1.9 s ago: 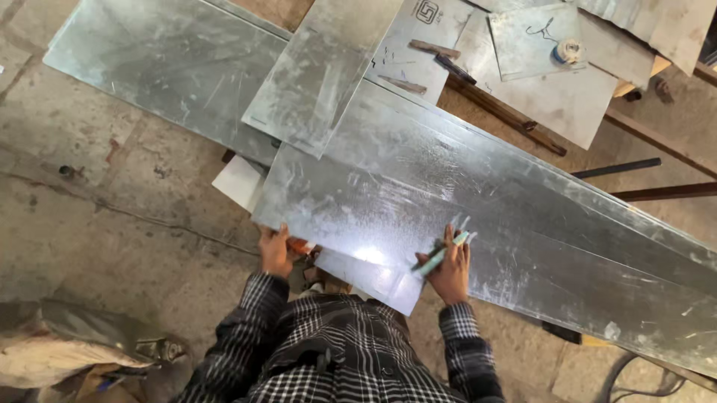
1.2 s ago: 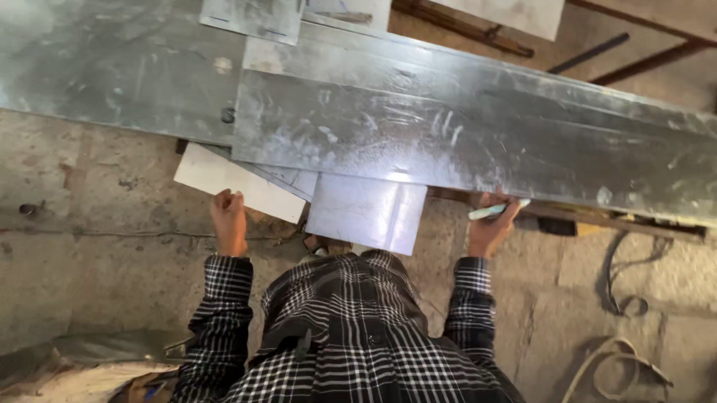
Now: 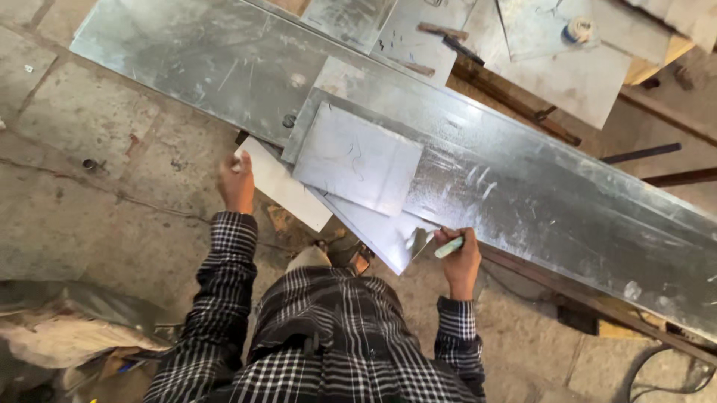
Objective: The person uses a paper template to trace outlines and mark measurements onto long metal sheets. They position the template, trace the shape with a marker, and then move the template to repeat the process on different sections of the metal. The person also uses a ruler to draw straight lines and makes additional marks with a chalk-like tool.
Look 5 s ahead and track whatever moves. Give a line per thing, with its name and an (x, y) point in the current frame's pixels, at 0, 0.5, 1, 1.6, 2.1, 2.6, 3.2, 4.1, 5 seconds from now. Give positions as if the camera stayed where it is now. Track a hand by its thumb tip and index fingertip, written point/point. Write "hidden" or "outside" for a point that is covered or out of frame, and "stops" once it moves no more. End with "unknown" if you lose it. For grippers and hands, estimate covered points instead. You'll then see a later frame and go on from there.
long narrow metal strip: (499, 218) (512, 226) (471, 246) (434, 237) (436, 236) (436, 236) (445, 232) (434, 237) (442, 234)
small rectangular template sheet: (357, 159) (357, 159) (306, 196) (268, 185) (258, 170) (257, 166) (262, 161) (258, 171) (259, 168)
mint green marker: (449, 247) (453, 243) (406, 263) (356, 243) (360, 230) (361, 233) stops
small orange tool: hidden (313, 208) (269, 230) hidden hidden hidden hidden hidden hidden
left hand: (251, 153)/(244, 155) (310, 184)/(311, 187) (267, 203)/(266, 204) (247, 223)/(230, 176) (256, 208)/(253, 178) (256, 207)/(253, 182) (253, 201)/(250, 178) (261, 186)/(253, 170) (252, 209)/(244, 186)
right hand: (436, 234)/(454, 236) (453, 245)/(454, 226) (411, 261)/(409, 248) (341, 247)/(353, 234) (339, 238)/(357, 223) (344, 239)/(355, 223) (347, 233)/(354, 235) (341, 239)/(356, 223) (345, 241)/(355, 230)

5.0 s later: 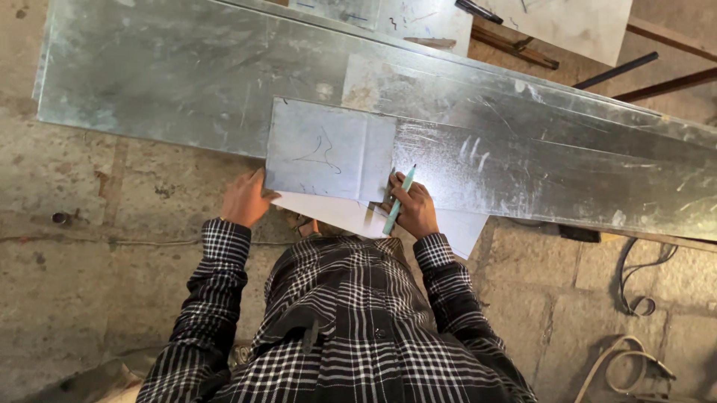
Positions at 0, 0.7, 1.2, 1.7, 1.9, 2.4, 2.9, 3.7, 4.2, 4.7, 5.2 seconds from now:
long narrow metal strip: (493, 177) (496, 180) (502, 164) (502, 164) (502, 164) (502, 164) (502, 164) (516, 161) (510, 159) (506, 159) (493, 158)
small rectangular template sheet: (330, 151) (332, 151) (327, 150) (329, 143) (329, 142) (326, 142) (325, 142) (352, 150) (424, 152) (429, 150) (429, 147)
mint green marker: (399, 199) (400, 198) (427, 169) (417, 132) (416, 130) (414, 182) (409, 185) (438, 192) (486, 188) stops
small orange tool: hidden hidden (244, 162) (290, 148) (290, 146) (288, 146) (289, 147) (307, 151) (362, 153) (333, 150) (336, 144)
left hand: (280, 197)/(265, 174) (277, 190)/(266, 177) (308, 183)/(291, 144) (345, 176)/(348, 134) (345, 176)/(348, 134) (344, 174)/(345, 132) (345, 175)/(346, 133) (369, 182)/(370, 141) (410, 194)/(414, 147) (376, 193)/(375, 144) (376, 191)/(375, 140)
right hand: (386, 206)/(395, 194) (385, 206)/(395, 188) (424, 160)/(420, 147) (407, 128)/(410, 124) (404, 125)/(408, 121) (405, 177)/(407, 171) (400, 180)/(403, 173) (418, 204)/(430, 175) (468, 202)/(478, 181) (467, 199)/(481, 178) (473, 199)/(480, 180)

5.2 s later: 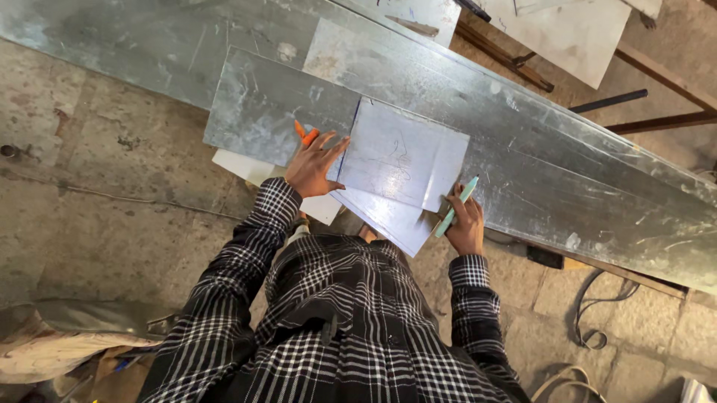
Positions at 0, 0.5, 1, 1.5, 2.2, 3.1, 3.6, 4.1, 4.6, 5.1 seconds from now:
long narrow metal strip: (465, 177) (459, 174) (462, 177) (470, 168) (470, 168) (470, 168) (468, 164) (457, 172) (388, 143) (392, 148)
small rectangular template sheet: (403, 154) (400, 152) (400, 152) (387, 143) (381, 141) (381, 139) (375, 143) (375, 143) (375, 143) (318, 130)
mint green marker: (456, 207) (453, 205) (456, 205) (485, 158) (465, 147) (457, 190) (461, 207) (438, 214) (357, 194) (391, 191)
small orange tool: (306, 134) (301, 134) (300, 132) (346, 130) (348, 133) (349, 131) (326, 159) (305, 185) (291, 153) (275, 118)
left hand: (342, 190)/(347, 138) (338, 189)/(342, 137) (336, 189)/(341, 137) (388, 185)/(404, 145) (390, 184)/(406, 148) (390, 183)/(405, 147) (313, 150)/(277, 142) (291, 158)/(291, 163) (182, 103)/(127, 101) (335, 143)/(329, 110)
right hand: (439, 215)/(449, 197) (438, 214)/(447, 199) (437, 214)/(447, 198) (479, 150)/(480, 146) (457, 142)/(460, 140) (449, 183)/(452, 180) (454, 197)/(464, 181) (440, 211)/(442, 204) (347, 189)/(358, 172) (367, 203)/(385, 177)

